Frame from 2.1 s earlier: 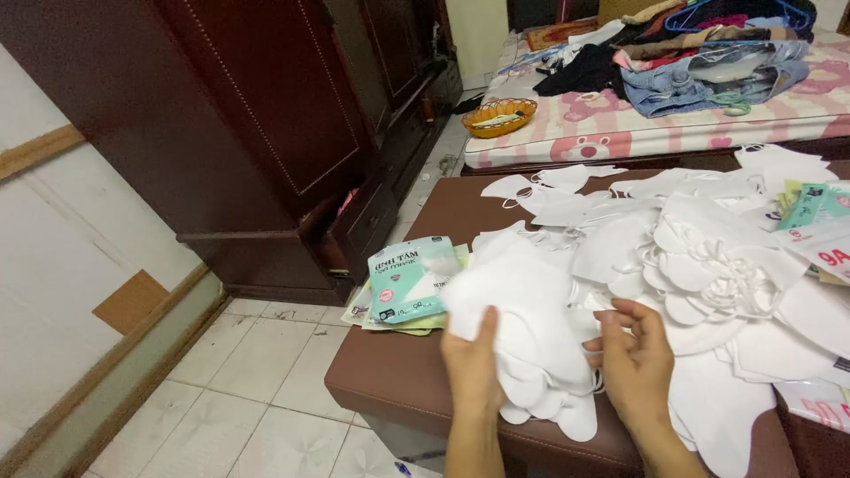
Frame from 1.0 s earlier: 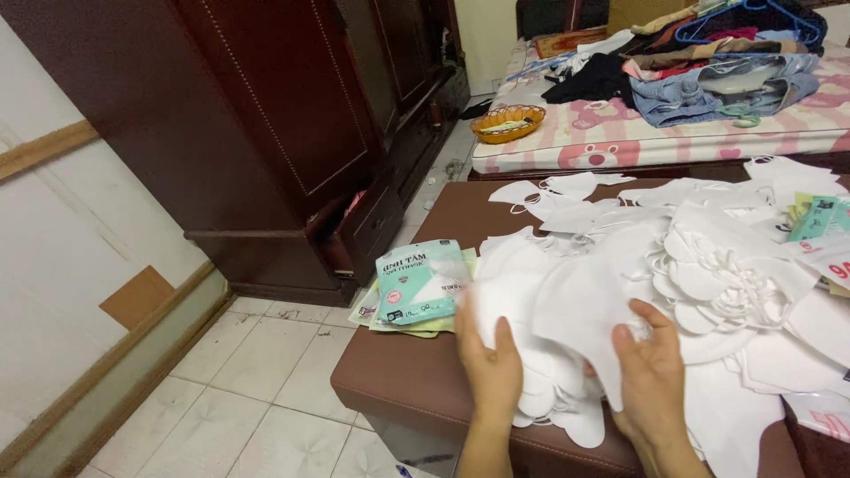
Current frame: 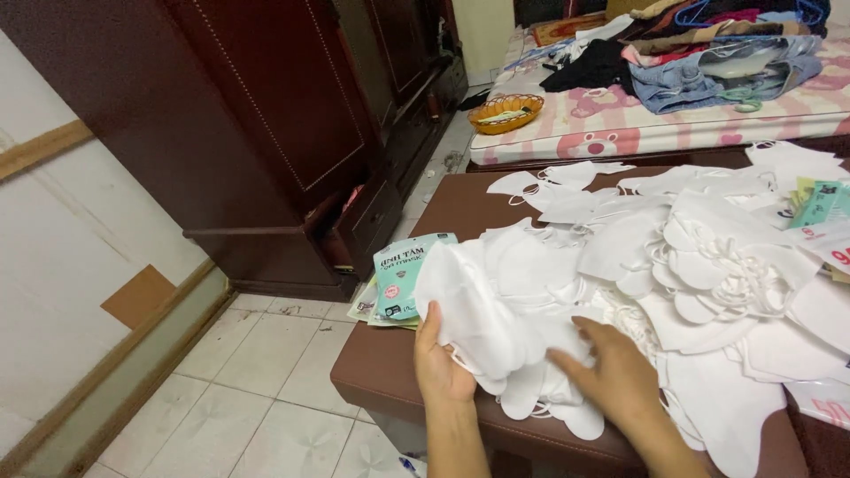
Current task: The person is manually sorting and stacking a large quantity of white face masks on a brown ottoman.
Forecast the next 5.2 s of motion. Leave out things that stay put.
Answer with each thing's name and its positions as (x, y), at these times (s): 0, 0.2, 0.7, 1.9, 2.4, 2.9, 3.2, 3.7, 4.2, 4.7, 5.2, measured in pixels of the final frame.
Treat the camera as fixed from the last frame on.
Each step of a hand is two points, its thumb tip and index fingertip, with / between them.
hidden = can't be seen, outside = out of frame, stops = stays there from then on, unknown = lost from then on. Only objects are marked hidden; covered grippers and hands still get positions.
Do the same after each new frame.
stack of white face masks: (471, 316) (483, 316) (490, 316) (554, 363) (503, 329) (510, 327) (511, 323) (570, 355) (477, 320) (500, 322) (486, 317)
white face mask: (555, 343) (564, 338) (583, 325) (559, 343) hidden hidden hidden hidden hidden hidden hidden
white face mask: hidden hidden hidden hidden (576, 376) (578, 374) (583, 348) (574, 335) hidden hidden hidden
white face mask: hidden hidden hidden hidden hidden hidden hidden hidden (567, 365) (566, 392) (572, 371)
left hand: (435, 302)/(441, 286) (442, 303)/(441, 289) (447, 303)/(446, 289) (530, 317)/(529, 310) (463, 302)/(462, 296) (473, 303)/(473, 297) (474, 303)/(475, 296) (550, 319)/(552, 315) (447, 305)/(445, 293) (454, 304)/(447, 288) (444, 305)/(442, 298)
right hand: (549, 354)/(575, 321) (560, 363)/(576, 324) (618, 331)/(628, 313) (604, 318)/(606, 316) (589, 355)/(604, 328) (594, 355)/(605, 331) (619, 329)/(625, 328) (603, 355)/(605, 288) (619, 327)/(621, 306) (557, 377)/(565, 336) (601, 344)/(599, 326)

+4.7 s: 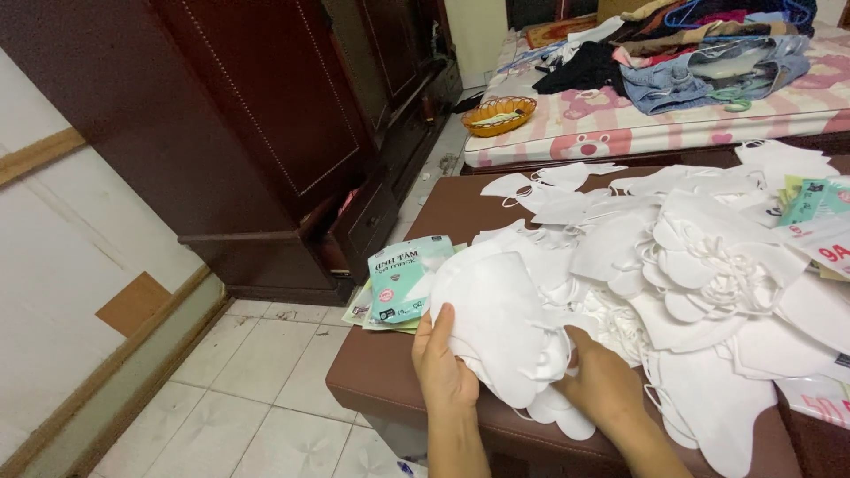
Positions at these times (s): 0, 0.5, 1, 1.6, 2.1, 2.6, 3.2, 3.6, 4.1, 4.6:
stack of white face masks: (494, 323) (480, 318) (478, 315) (491, 317) (530, 338) (506, 324) (448, 321) (455, 317) (498, 329) (505, 332)
white face mask: (560, 392) (566, 371) (559, 346) (618, 287) (544, 320) (505, 311) hidden hidden hidden hidden
white face mask: hidden hidden hidden hidden hidden hidden (530, 343) (548, 333) (580, 336) (595, 326)
left hand: (448, 306)/(442, 290) (438, 307)/(436, 300) (435, 308)/(430, 300) (452, 306)/(447, 301) (511, 313)/(507, 303) (477, 308)/(459, 292) (414, 311)/(405, 298) (417, 309)/(408, 296) (472, 314)/(459, 301) (472, 326)/(486, 312)
right hand: (553, 377)/(560, 336) (595, 344)/(593, 325) (553, 376)/(561, 378) (618, 328)/(615, 303) (549, 356)/(549, 340) (581, 337)/(584, 319) (514, 371)/(547, 316) (549, 354)/(567, 309) (577, 361)/(601, 324) (635, 325)/(639, 312)

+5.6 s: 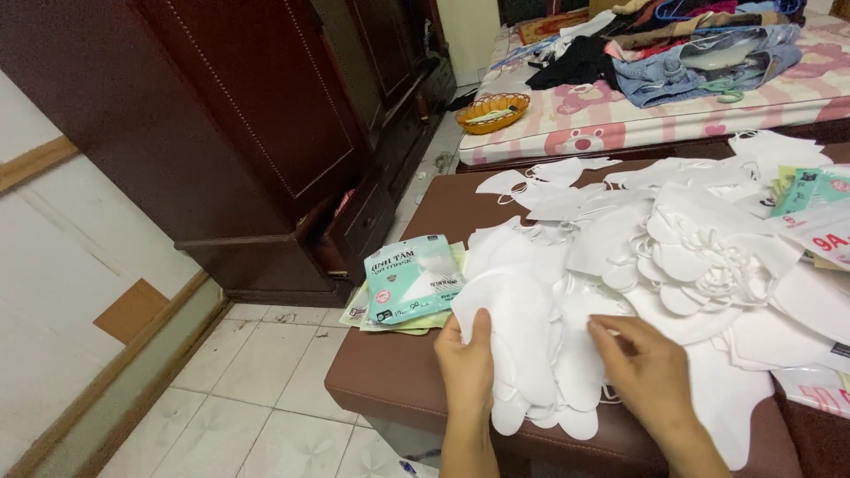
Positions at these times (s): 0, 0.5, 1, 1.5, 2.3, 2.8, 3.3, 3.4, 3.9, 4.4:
stack of white face masks: (513, 339) (506, 336) (496, 332) (527, 356) (504, 339) (527, 357) (480, 330) (479, 329) (511, 337) (514, 339)
white face mask: (584, 345) (580, 341) (569, 334) (535, 340) hidden hidden hidden hidden hidden hidden
white face mask: hidden hidden hidden hidden (591, 309) (539, 333) (479, 309) hidden hidden hidden
white face mask: hidden hidden hidden hidden hidden hidden (563, 339) (562, 332) (571, 314) (517, 322)
left hand: (483, 311)/(486, 302) (471, 320)/(466, 292) (464, 318)/(471, 303) (520, 313)/(521, 315) (470, 324)/(482, 306) (500, 312)/(499, 303) (449, 309)/(446, 298) (449, 309)/(446, 299) (493, 320)/(468, 285) (468, 308)/(469, 300)
right hand: (594, 332)/(591, 322) (592, 355)/(614, 309) (592, 340)/(596, 320) (563, 348)/(564, 323) (621, 329)/(642, 292) (576, 335)/(571, 321) (582, 344)/(596, 307) (588, 333)/(593, 309) (619, 322)/(619, 296) (585, 326)/(587, 305)

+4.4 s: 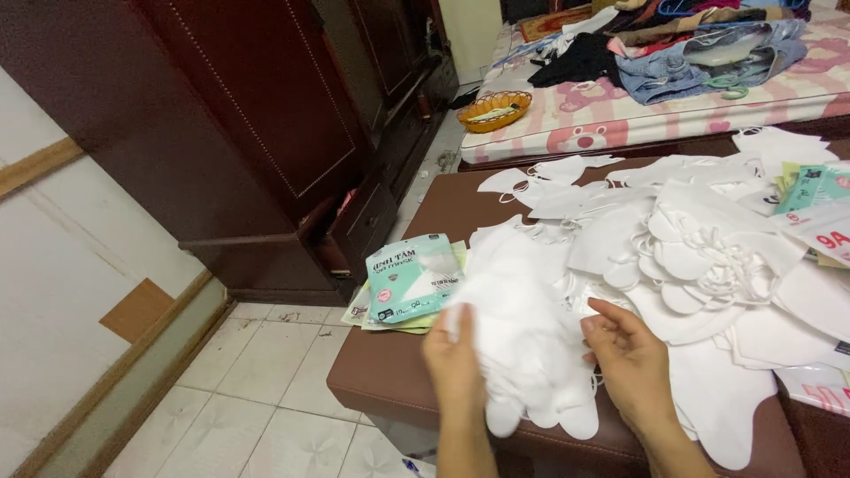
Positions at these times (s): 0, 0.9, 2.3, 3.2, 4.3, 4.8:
stack of white face masks: (515, 339) (464, 328) (482, 321) (553, 345) (481, 320) (540, 348)
white face mask: hidden (563, 333) (481, 299) hidden hidden hidden
white face mask: hidden hidden (567, 360) (560, 328) hidden hidden
white face mask: hidden hidden hidden hidden (582, 331) (561, 334)
left hand: (468, 307)/(470, 300) (409, 314)/(414, 297) (432, 304)/(435, 295) (502, 307)/(508, 298) (441, 303)/(437, 292) (525, 316)/(518, 303)
right hand: (587, 325)/(589, 303) (535, 363)/(536, 349) (569, 349)/(595, 311) (627, 310)/(635, 308) (616, 317)/(620, 310) (603, 316)/(609, 310)

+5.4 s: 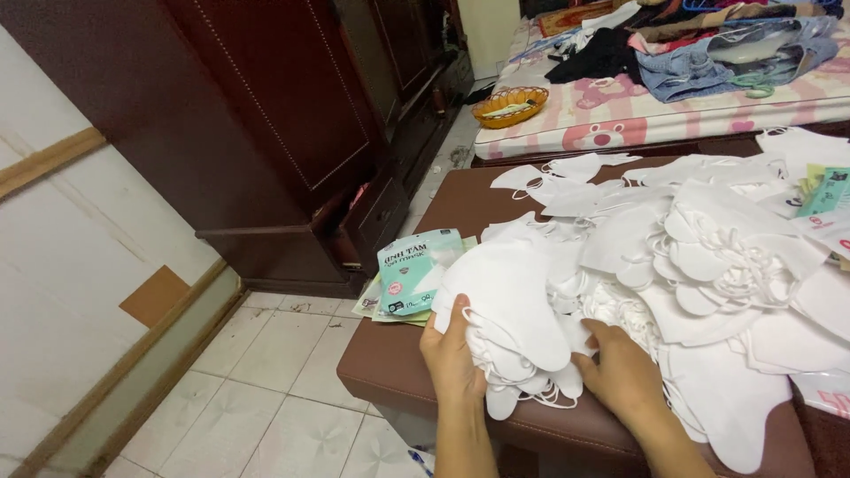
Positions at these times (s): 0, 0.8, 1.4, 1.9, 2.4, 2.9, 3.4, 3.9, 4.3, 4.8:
stack of white face masks: (499, 316) (520, 325) (504, 316) (487, 311) (500, 319) (547, 344) (479, 312) (477, 310) (544, 338) (548, 329)
white face mask: (574, 348) (603, 325) (503, 295) hidden hidden hidden hidden hidden hidden hidden
white face mask: hidden hidden hidden (563, 352) (581, 310) (546, 320) hidden hidden hidden hidden
white face mask: hidden hidden hidden hidden hidden hidden (556, 350) (583, 313) (548, 318) hidden
left hand: (463, 297)/(458, 285) (491, 300)/(490, 294) (462, 299)/(453, 290) (448, 299)/(442, 286) (471, 300)/(460, 288) (557, 332)/(543, 304) (444, 303)/(436, 290) (441, 302)/(431, 289) (502, 296)/(518, 298) (510, 298)/(506, 289)
right hand: (576, 357)/(585, 324) (630, 322)/(632, 308) (597, 333)/(595, 315) (580, 357)/(575, 338) (618, 328)/(616, 303) (588, 342)/(573, 315) (564, 365)/(572, 327) (620, 331)/(615, 302) (595, 342)/(583, 311) (630, 320)/(627, 300)

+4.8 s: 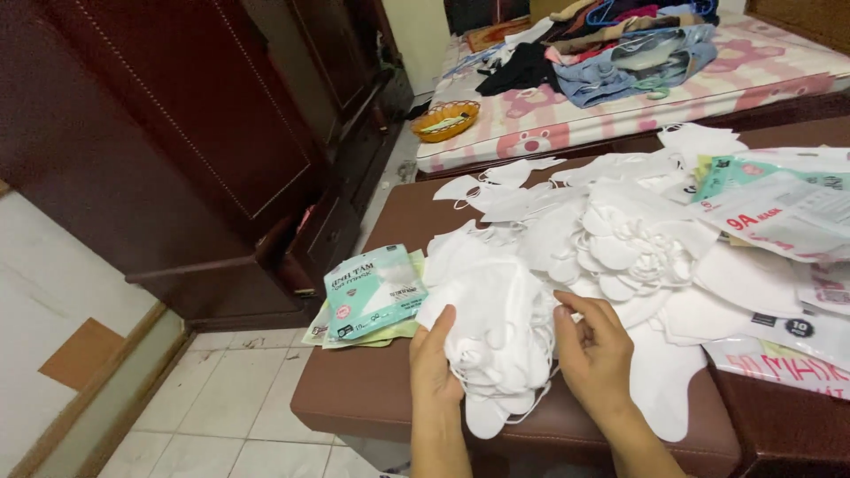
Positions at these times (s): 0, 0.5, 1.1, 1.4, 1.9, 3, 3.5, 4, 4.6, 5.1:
stack of white face masks: (491, 332) (502, 345) (469, 328) (430, 315) (431, 322) (454, 324) (464, 329) (470, 328) (438, 324) (432, 323)
white face mask: hidden hidden hidden (519, 346) (510, 346) (529, 278) (465, 310) (463, 312) (436, 306) (428, 308)
left hand: (452, 308)/(449, 299) (476, 315)/(465, 305) (438, 310)/(431, 297) (394, 317)/(391, 308) (394, 319)/(376, 311) (421, 314)/(369, 298) (431, 312)/(378, 301) (430, 312)/(398, 301) (405, 315)/(372, 309) (400, 317)/(364, 313)
right hand: (561, 314)/(556, 296) (617, 278)/(628, 257) (587, 289)/(583, 277) (555, 312)/(561, 292) (508, 361)/(517, 321) (567, 309)/(572, 286) (531, 327)/(528, 303) (513, 374)/(533, 296) (528, 353)/(536, 315) (532, 324)/(531, 309)

